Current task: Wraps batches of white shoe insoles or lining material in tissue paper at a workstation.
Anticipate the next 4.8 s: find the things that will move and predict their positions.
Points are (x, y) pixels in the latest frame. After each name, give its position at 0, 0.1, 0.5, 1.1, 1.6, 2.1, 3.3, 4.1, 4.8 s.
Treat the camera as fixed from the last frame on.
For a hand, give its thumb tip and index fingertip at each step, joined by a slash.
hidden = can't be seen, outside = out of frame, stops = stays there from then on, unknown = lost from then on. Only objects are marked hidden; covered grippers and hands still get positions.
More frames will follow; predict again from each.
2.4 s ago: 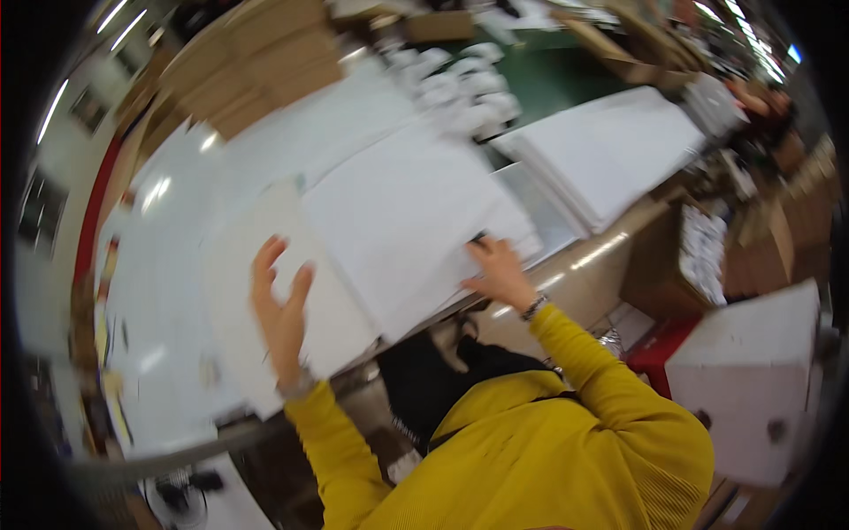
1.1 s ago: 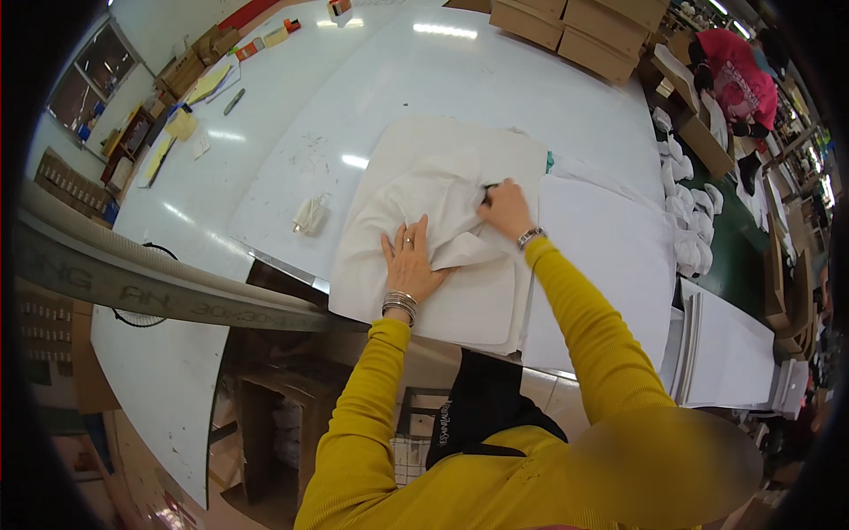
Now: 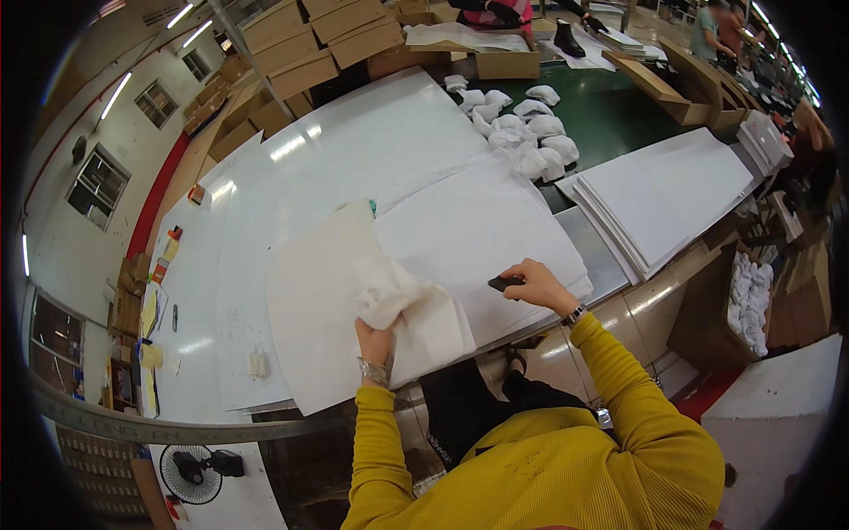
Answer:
small black scraper card: (503, 282) (515, 291) (520, 301) (517, 285) (521, 283) (521, 270) (529, 297) stops
cream paper sheet: (405, 305) (419, 286) (477, 264) (483, 264) (478, 260) (482, 255) (468, 268) hidden hidden
white tissue paper sheet: (478, 238) (478, 238) (478, 238) (478, 238) (478, 238) (486, 278) (475, 285) (464, 250) (508, 325)
left hand: (400, 315)/(395, 301) (404, 288)/(395, 271) (499, 286)/(499, 259) (506, 308)/(498, 277) (478, 292)/(484, 273) (487, 286)/(480, 278) (471, 298)/(466, 268) (481, 282)/(470, 246) (516, 350)/(511, 331)
right hand: (506, 294)/(504, 281) (518, 301)/(519, 286) (519, 313)/(520, 296) (514, 294)/(517, 286) (524, 292)/(523, 281) (523, 279)/(525, 269) (505, 292)/(489, 273) (469, 243)/(470, 237) (505, 295)/(488, 280)

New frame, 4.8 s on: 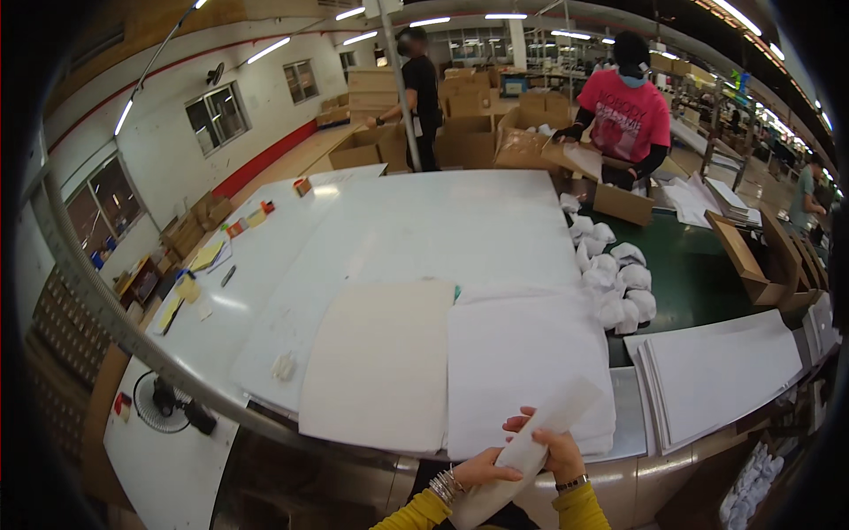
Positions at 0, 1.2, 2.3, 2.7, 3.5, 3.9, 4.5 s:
white tissue paper sheet: (524, 453) (491, 469) (504, 452) (490, 473) (484, 476) (493, 468) (604, 329)
left hand: (519, 477)/(524, 458) (507, 421)/(507, 417) (502, 470)/(506, 425) (495, 466)/(507, 442) (455, 468)/(487, 447) (491, 472)/(493, 453) (476, 447)/(475, 420)
right hand: (536, 430)/(528, 409) (496, 482)/(484, 469) (501, 456)/(507, 437) (493, 478)/(489, 462) (473, 506)/(479, 476) (494, 465)/(507, 440) (596, 391)/(596, 380)

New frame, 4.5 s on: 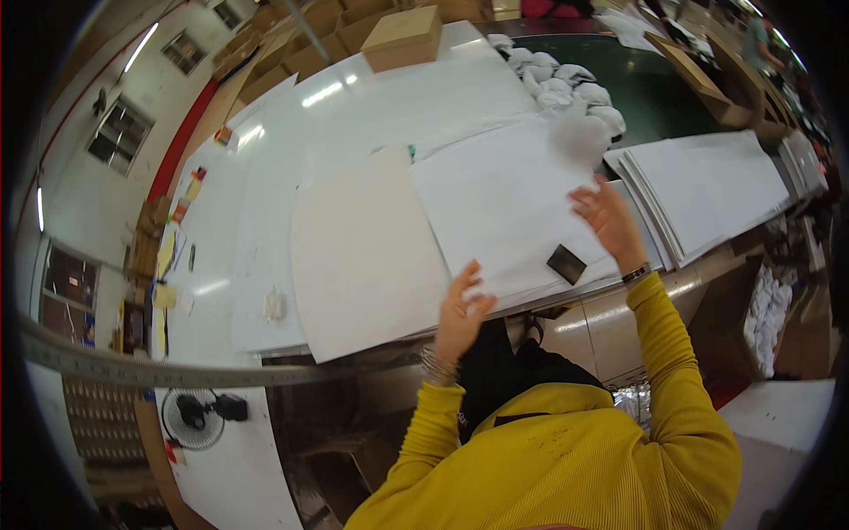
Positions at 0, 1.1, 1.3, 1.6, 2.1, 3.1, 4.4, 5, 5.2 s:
small black scraper card: (566, 264) (364, 303) (376, 182) (377, 287) (440, 275) (562, 251) (567, 267) stops
cream paper sheet: (367, 254) (344, 269) (352, 263) (350, 275) (449, 293) (533, 213) (498, 219) hidden hidden
white tissue paper sheet: (504, 212) (504, 212) (504, 212) (504, 212) (504, 212) (504, 212) (497, 233) (513, 228) (509, 223)
left hand: (491, 297)/(478, 269) (370, 300)/(325, 285) (375, 298)/(335, 274) (365, 303)/(343, 290) (438, 293)/(432, 273) (543, 265)/(538, 239) (526, 253)/(522, 230) (511, 223)/(508, 223) (514, 219)/(506, 209)
right hand: (593, 204)/(588, 194) (375, 293)/(373, 284) (378, 208)/(384, 205) (385, 296)/(377, 286) (463, 279)/(457, 281) (560, 261)/(559, 246) (532, 238)/(514, 217) (550, 216)/(533, 205) (533, 234)/(520, 214)

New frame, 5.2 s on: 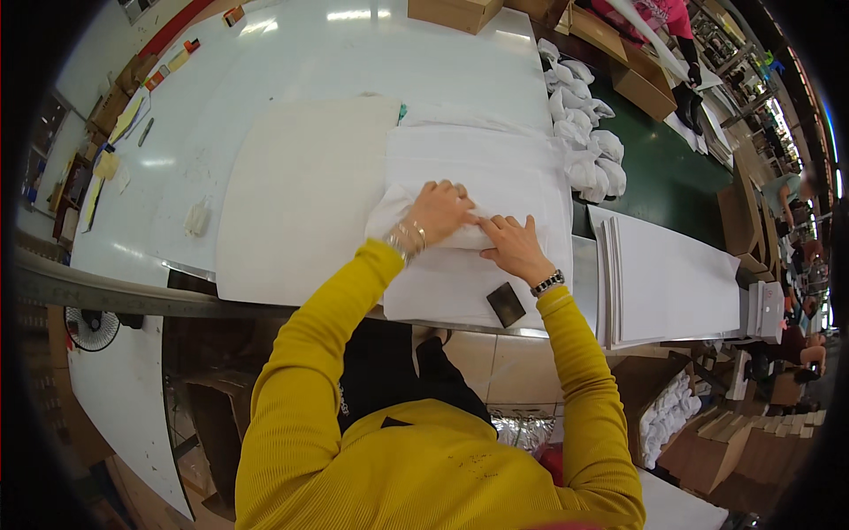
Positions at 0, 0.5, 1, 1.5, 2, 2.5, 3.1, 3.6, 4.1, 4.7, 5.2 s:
white tissue paper sheet: (464, 225) (467, 217) (494, 184) (508, 212) (430, 358) (420, 359) (442, 321) (462, 326) (427, 357) (440, 355) (580, 258)
left hand: (473, 229)/(468, 214) (485, 233)/(490, 213) (486, 168)/(474, 162) (482, 266)/(490, 234) (455, 348)/(463, 338) (444, 322)/(459, 316) (474, 314)/(479, 301) (473, 362)/(482, 301) (447, 333)/(461, 325) (456, 378)/(460, 361) (456, 335)/(456, 293)
right hand: (485, 252)/(481, 226) (496, 209)/(500, 201) (531, 235)/(535, 217) (517, 292)/(524, 277) (467, 337)/(472, 315) (446, 386)/(463, 331) (450, 377)/(457, 369) (488, 363)/(503, 307) (433, 397)/(442, 359) (461, 367)/(463, 352) (592, 305)/(590, 270)

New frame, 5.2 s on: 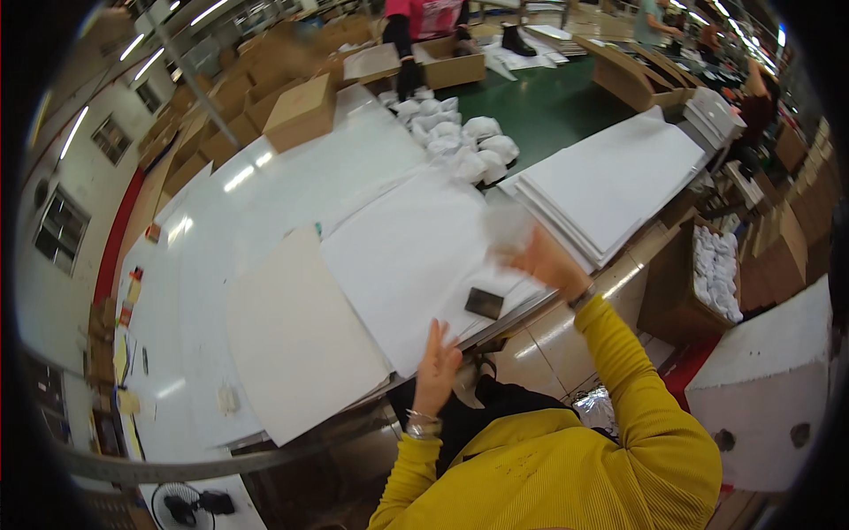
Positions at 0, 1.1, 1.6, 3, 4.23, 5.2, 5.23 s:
small black scraper card: (484, 303) (294, 373) (300, 348) (461, 288) (481, 296) stops
cream paper sheet: (299, 331) (250, 365) (262, 363) (420, 259) (388, 265) hidden hidden
white tissue paper sheet: (418, 265) (418, 265) (418, 265) (418, 265) (413, 275) (387, 250) (390, 252)
left hand: (455, 354)/(434, 326) (305, 377)/(265, 371) (299, 380)/(278, 373) (440, 293)/(430, 270) (418, 287)/(416, 267) (389, 243)/(384, 243) (390, 243)/(383, 243)
right hand: (527, 249)/(509, 229) (309, 365)/(303, 364) (317, 348)/(307, 340) (461, 302)/(459, 286) (432, 271)/(405, 261) (414, 233)/(412, 230) (416, 232)/(413, 228)

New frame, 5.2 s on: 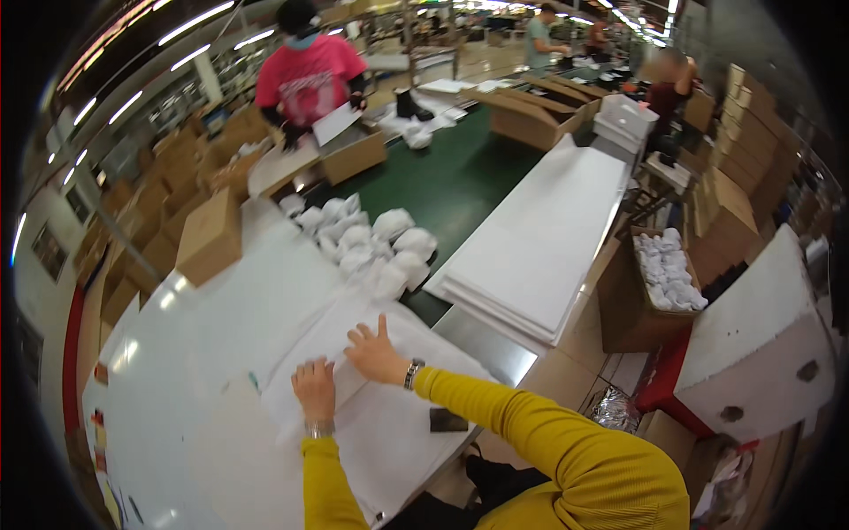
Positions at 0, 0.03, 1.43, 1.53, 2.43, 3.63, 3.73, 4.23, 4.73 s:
white tissue paper sheet: (338, 371) (342, 373) (421, 489) (423, 484) (415, 451) (453, 418) (405, 292) hidden hidden
left hand: (338, 372)/(332, 371) (339, 372)/(332, 372) (411, 455)/(427, 443) (410, 449)/(421, 440) (432, 474)/(407, 448) (442, 471)/(425, 452) (410, 472)/(387, 453) (288, 504)/(265, 497) (292, 500)/(264, 496)
right hand: (361, 358)/(358, 354) (362, 356)/(358, 352) (454, 495)/(428, 491) (450, 506)/(430, 511) (440, 483)/(415, 442) (439, 425)/(438, 409) (475, 323)/(455, 322) (477, 410)/(467, 392) (451, 417)/(437, 389)

